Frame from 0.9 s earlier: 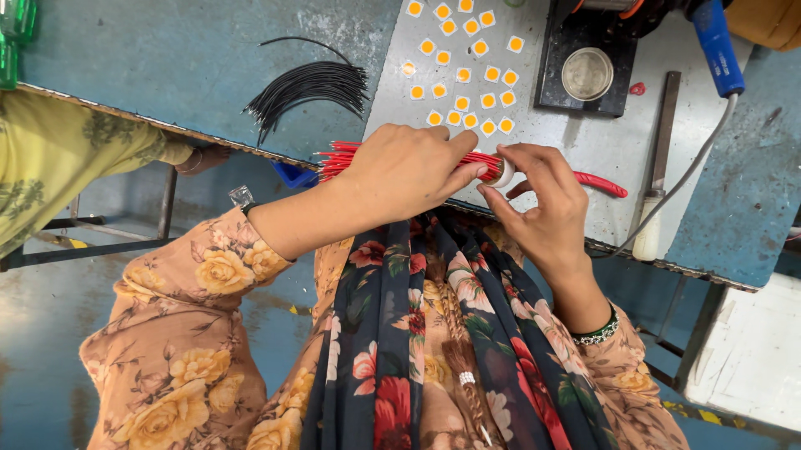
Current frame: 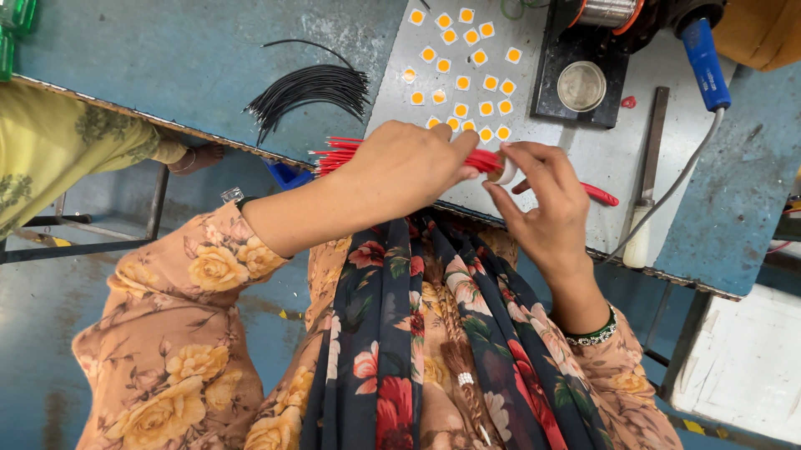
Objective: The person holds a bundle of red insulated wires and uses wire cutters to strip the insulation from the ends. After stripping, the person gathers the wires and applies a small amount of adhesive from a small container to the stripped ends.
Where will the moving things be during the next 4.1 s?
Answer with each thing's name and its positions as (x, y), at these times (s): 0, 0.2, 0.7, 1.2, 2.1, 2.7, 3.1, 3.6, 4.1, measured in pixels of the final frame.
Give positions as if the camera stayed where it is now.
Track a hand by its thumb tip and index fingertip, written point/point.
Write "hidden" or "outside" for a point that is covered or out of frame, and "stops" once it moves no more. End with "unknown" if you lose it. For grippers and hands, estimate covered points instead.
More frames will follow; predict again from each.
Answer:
bundle of red wires: (411, 156) (414, 161) (410, 170) (420, 188) (426, 193) (426, 197) (422, 188) (418, 185) (420, 191)
small white container of adhesive paste: (502, 167) (512, 166) (556, 172) (555, 189) (529, 179) (520, 186) (512, 183) (518, 177) (534, 190)
left hand: (474, 178)/(456, 148) (468, 166)/(452, 150) (460, 157)/(456, 172) (464, 161)/(481, 185) (473, 180)/(469, 197) (481, 191)/(468, 197) (485, 190)/(467, 181) (479, 166)/(468, 170) (468, 162)/(466, 195)
right hand: (488, 183)/(505, 144) (495, 184)/(518, 141) (542, 186)/(572, 144) (551, 215)/(573, 160) (509, 202)/(541, 159) (495, 209)/(529, 169) (488, 203)/(516, 159) (506, 194)/(528, 155) (522, 209)/(550, 164)

